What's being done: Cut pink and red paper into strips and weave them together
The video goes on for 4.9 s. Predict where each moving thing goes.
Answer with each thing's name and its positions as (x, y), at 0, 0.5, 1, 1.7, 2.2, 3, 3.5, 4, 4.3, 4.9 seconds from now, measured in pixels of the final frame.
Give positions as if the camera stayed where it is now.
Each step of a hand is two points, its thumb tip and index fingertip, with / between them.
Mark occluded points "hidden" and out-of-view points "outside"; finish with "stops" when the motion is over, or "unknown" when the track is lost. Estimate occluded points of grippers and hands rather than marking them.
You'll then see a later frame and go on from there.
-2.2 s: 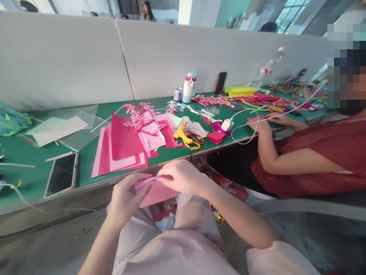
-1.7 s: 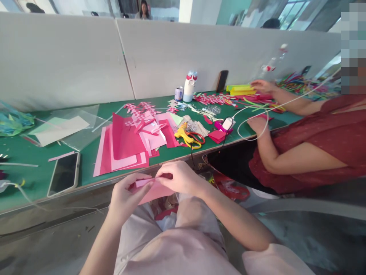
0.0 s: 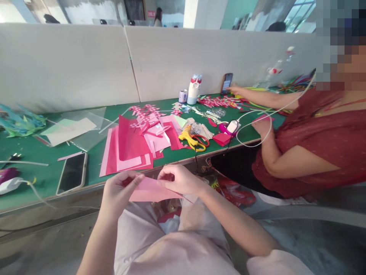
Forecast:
light pink paper sheet: (152, 190) (146, 188) (158, 198) (155, 192) (155, 196) (152, 197) (150, 192) (150, 198) (156, 193) (176, 200)
left hand: (142, 176)/(139, 179) (132, 175)/(129, 177) (145, 189)/(147, 184) (148, 188)/(154, 191) (149, 186)/(153, 191) (147, 186)/(150, 194) (150, 184)/(153, 190) (150, 182)/(153, 184) (156, 182)/(158, 183) (160, 172)/(162, 173)
right hand: (159, 182)/(158, 183) (161, 184)/(159, 181) (160, 182)/(157, 186) (159, 185)/(155, 187) (157, 183)/(156, 185) (162, 180)/(161, 182) (163, 179)/(163, 182) (169, 169)/(168, 175) (160, 174)/(162, 174) (163, 176)/(164, 171)

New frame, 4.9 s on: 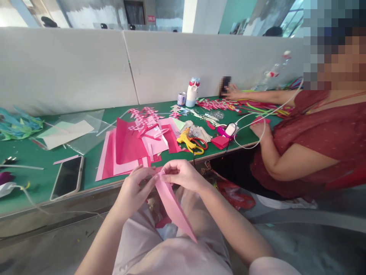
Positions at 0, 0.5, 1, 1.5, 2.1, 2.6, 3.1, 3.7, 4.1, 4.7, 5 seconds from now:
light pink paper sheet: (173, 206) (170, 212) (171, 212) (172, 209) (169, 206) (168, 206) (167, 202) (167, 209) (164, 209) stops
left hand: (157, 176)/(159, 177) (158, 179)/(157, 183) (155, 179)/(155, 183) (157, 182)/(158, 183) (154, 182)/(153, 185) (155, 186)/(151, 193) (156, 188)/(153, 192) (153, 188)/(150, 191) (153, 187)/(147, 195) unknown
right hand: (159, 181)/(161, 175) (158, 179)/(158, 178) (158, 180)/(157, 177) (158, 180)/(159, 178) (158, 183)/(156, 179) (159, 183)/(159, 181) (159, 183)/(158, 181) (162, 187)/(160, 183) stops

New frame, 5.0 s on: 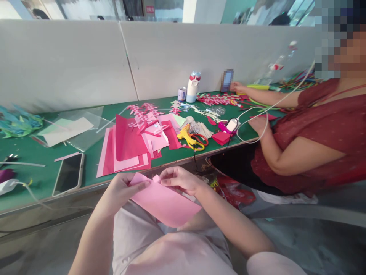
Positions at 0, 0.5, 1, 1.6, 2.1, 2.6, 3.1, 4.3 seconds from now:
light pink paper sheet: (163, 202) (163, 201) (162, 198) (160, 198) (151, 184) (163, 195) stops
left hand: (149, 183)/(147, 186) (147, 184)/(146, 186) (146, 184)/(145, 186) (144, 183)/(144, 184) (133, 176)/(130, 183) (149, 182)/(150, 183) (149, 181)/(149, 184) (148, 179)/(147, 180)
right hand: (161, 184)/(159, 181) (162, 186)/(159, 182) (162, 186)/(160, 183) (163, 185)/(161, 183) (159, 179)/(160, 176) (148, 182)/(150, 182) (149, 180)/(151, 180) (152, 178)/(153, 177)

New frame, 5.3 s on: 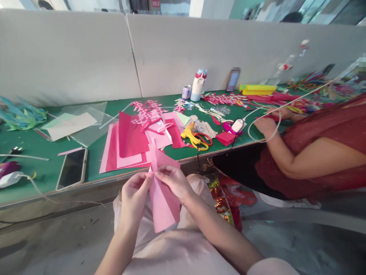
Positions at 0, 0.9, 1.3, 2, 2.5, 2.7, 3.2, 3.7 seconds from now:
light pink paper sheet: (164, 191) (162, 188) (163, 189) (164, 188) (163, 187) (163, 186) (163, 183) (160, 177)
left hand: (152, 175)/(151, 177) (152, 177)/(151, 176) (150, 176)/(148, 177) (150, 175)/(148, 175) (149, 174)/(147, 175) (149, 175)/(147, 175) (149, 172)/(147, 172) (148, 168)/(147, 169)

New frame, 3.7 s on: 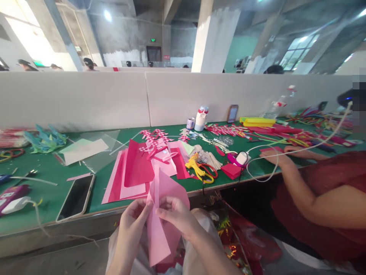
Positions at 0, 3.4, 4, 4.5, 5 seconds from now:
light pink paper sheet: (164, 216) (163, 238) (170, 238) (165, 239) (160, 237)
left hand: (152, 204)/(151, 204) (160, 225)/(163, 222) unknown
right hand: (154, 212)/(156, 209) (158, 228)/(160, 214) (159, 223)/(161, 221) (160, 224)/(158, 221) (159, 220)/(159, 219)

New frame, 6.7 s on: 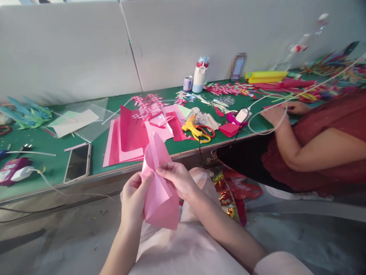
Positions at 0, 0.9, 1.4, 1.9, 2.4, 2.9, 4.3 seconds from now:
light pink paper sheet: (159, 184) (157, 181) (156, 179) (156, 180) (155, 178) (154, 176) (153, 175)
left hand: (151, 174)/(152, 178) (149, 173)/(150, 172) (148, 173)/(147, 177) (147, 172)/(146, 179) (146, 172)/(145, 177) (144, 171)/(144, 176) (142, 172)/(141, 177)
right hand: (157, 170)/(159, 171) (157, 172)/(158, 173) (158, 172)/(159, 172) (157, 175)/(159, 176) (158, 176)/(159, 177) (158, 177)/(158, 180) (160, 181)/(161, 184)

